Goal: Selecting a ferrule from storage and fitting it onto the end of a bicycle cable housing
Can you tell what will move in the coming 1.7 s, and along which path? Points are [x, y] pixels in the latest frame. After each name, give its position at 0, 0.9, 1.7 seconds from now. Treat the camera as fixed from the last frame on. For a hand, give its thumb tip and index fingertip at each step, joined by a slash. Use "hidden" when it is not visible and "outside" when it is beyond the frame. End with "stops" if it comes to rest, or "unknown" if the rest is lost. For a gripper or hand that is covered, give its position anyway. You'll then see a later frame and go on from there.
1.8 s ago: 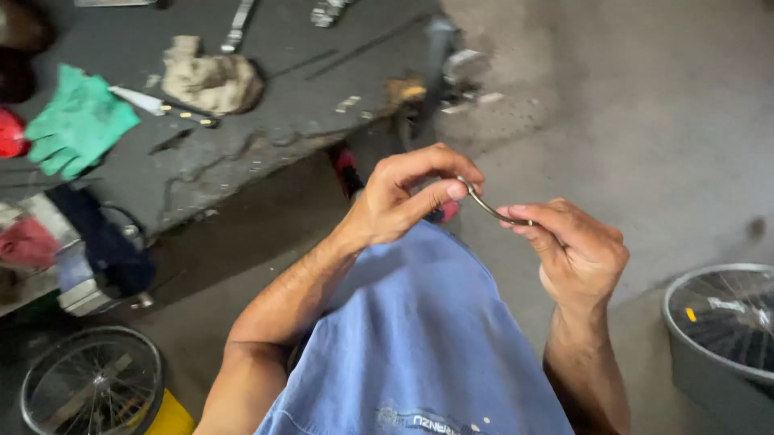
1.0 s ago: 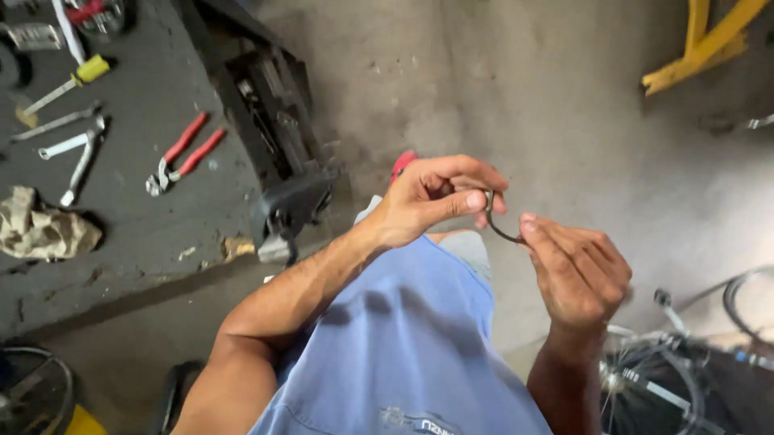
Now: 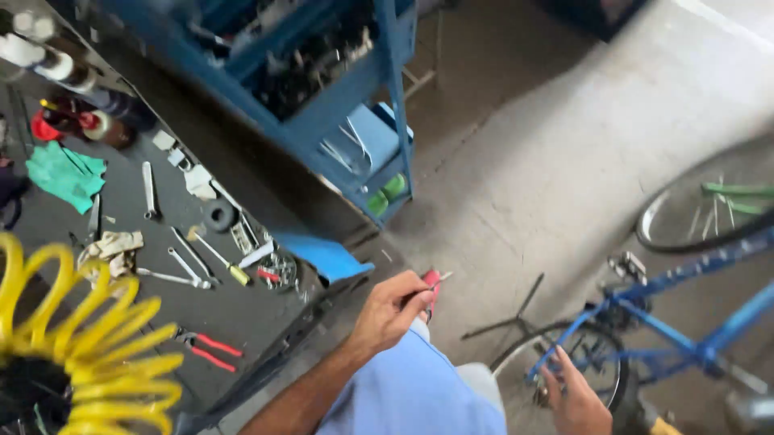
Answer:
curved metal brake cable guide with white tip: [433, 284] outside outside
left hand: [429, 294]/[429, 306] outside outside
right hand: [547, 370]/[560, 345] outside outside

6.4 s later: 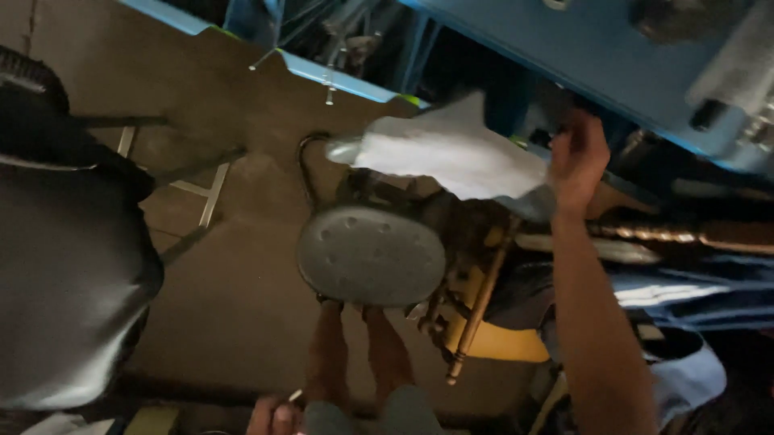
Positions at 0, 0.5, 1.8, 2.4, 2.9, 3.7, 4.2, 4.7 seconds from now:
curved metal brake cable guide with white tip: [291, 399] outside outside outside outside outside outside outside
blue-backed sandpaper sheet: [550, 111] [580, 328] outside outside outside outside outside outside
left hand: [276, 408]/[293, 408] outside outside outside outside outside outside outside
right hand: [566, 131]/[567, 115] [637, 346]/[624, 328] outside outside outside outside outside outside

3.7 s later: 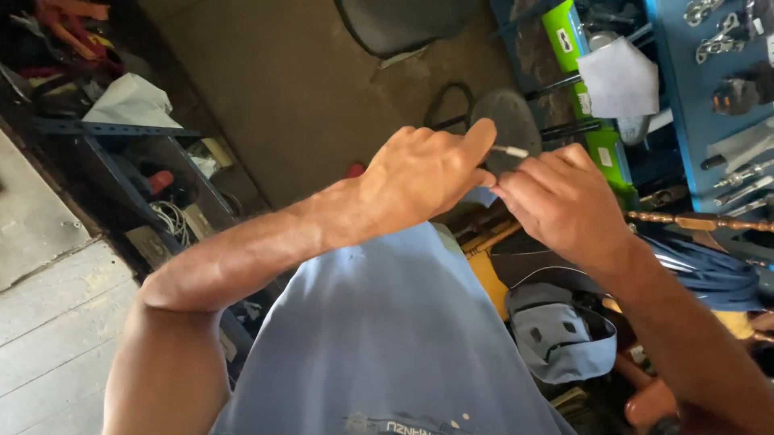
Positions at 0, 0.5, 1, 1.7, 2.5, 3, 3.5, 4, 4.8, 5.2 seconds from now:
curved metal brake cable guide with white tip: [497, 149] [492, 174] [487, 165] [406, 156] [386, 149] [400, 137] [354, 92] [408, 126] [487, 195] [515, 178]
blue-backed sandpaper sheet: [480, 193] [473, 208] [466, 204] [421, 198] [396, 190] [404, 181] [366, 133] [408, 166] [475, 219] [507, 204]
small blue sandpaper strip: hidden hidden hidden hidden hidden [419, 194] [468, 212] [457, 174] [507, 191] [564, 190]
left hand: [486, 181]/[467, 151] [484, 190]/[457, 181] [481, 176]/[458, 171] [419, 157]/[400, 175] [386, 155]/[379, 160] [398, 147]/[383, 157] [352, 98]/[338, 116] [407, 136]/[401, 146] [485, 201]/[476, 197] [511, 189]/[500, 189]
right hand: [495, 183]/[513, 192] [491, 191]/[504, 196] [487, 184]/[512, 194] [435, 161]/[475, 168] [396, 147]/[420, 152] [425, 185]/[428, 170] [477, 238]/[485, 209] [457, 174]/[454, 172] [503, 190]/[506, 198] [561, 191]/[564, 195]

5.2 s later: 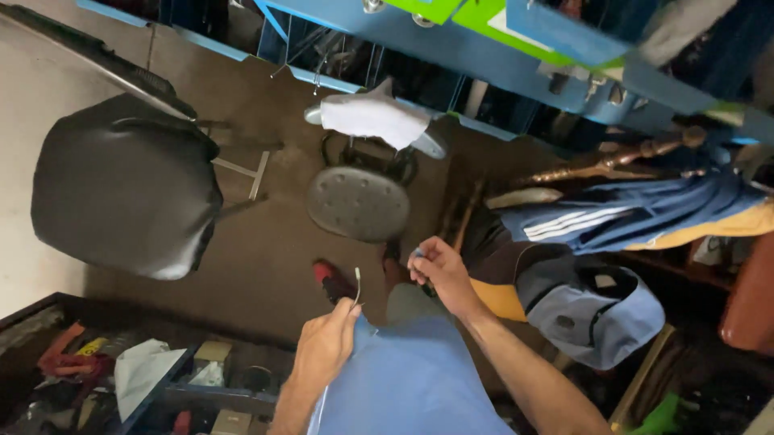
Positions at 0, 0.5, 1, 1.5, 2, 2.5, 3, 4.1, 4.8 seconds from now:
curved metal brake cable guide with white tip: [357, 294] [387, 243] [339, 252] [282, 343] [192, 386] outside outside outside hidden
blue-backed sandpaper sheet: [363, 330] [393, 273] [469, 189] [463, 121] hidden hidden hidden hidden hidden
small blue sandpaper strip: [418, 254] [411, 257] hidden hidden hidden outside outside outside hidden
left hand: [356, 313]/[349, 319] [383, 259]/[377, 272] [341, 268]/[348, 270] [283, 359]/[300, 371] [201, 403]/[223, 384] outside outside outside unknown
right hand: [415, 259]/[422, 259] [399, 259]/[393, 260] [489, 193]/[485, 215] [465, 112]/[468, 113] [353, 262]/[351, 253] outside outside outside unknown

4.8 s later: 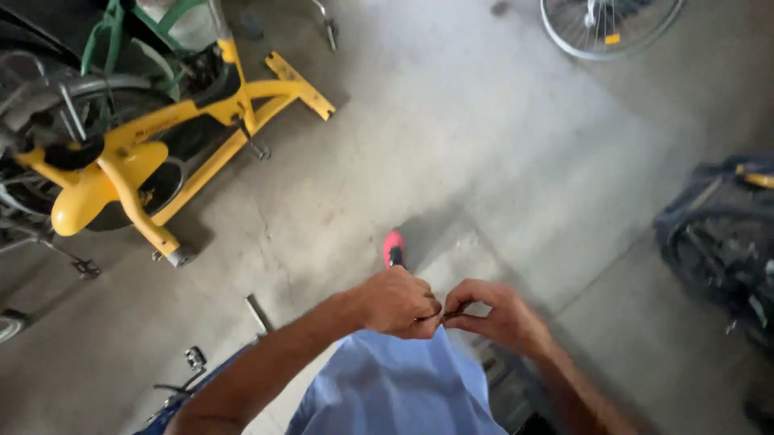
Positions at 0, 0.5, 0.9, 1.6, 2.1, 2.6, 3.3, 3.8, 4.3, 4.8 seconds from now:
curved metal brake cable guide with white tip: [438, 315] [499, 25] outside outside outside outside outside outside outside outside
small blue sandpaper strip: [414, 285] [501, 17] outside outside hidden hidden outside outside outside outside
left hand: [437, 320]/[409, 318] [500, 27]/[470, 41] outside outside outside outside outside outside outside outside
right hand: [447, 325]/[445, 310] [504, 29]/[503, 24] outside outside outside outside outside outside outside outside

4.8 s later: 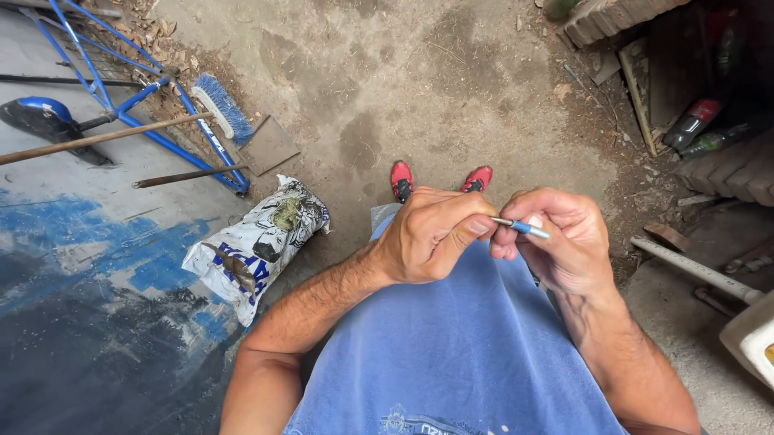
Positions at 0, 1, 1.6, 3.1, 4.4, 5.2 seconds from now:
curved metal brake cable guide with white tip: [499, 221] [461, 218] [455, 227] [430, 218] [457, 220] [446, 243]
small blue sandpaper strip: [520, 227] [475, 205] [459, 227] [448, 212] [484, 218] [463, 230]
left hand: [494, 219]/[491, 245] [453, 233]/[447, 215] [439, 246]/[435, 231] [417, 222]/[440, 242] [438, 216]/[436, 261] [435, 247]/[431, 238]
right hand: [527, 225]/[509, 218] [474, 209]/[476, 220] [461, 233]/[462, 243] [443, 213]/[444, 217] [474, 219]/[480, 207] [464, 239]/[468, 242]

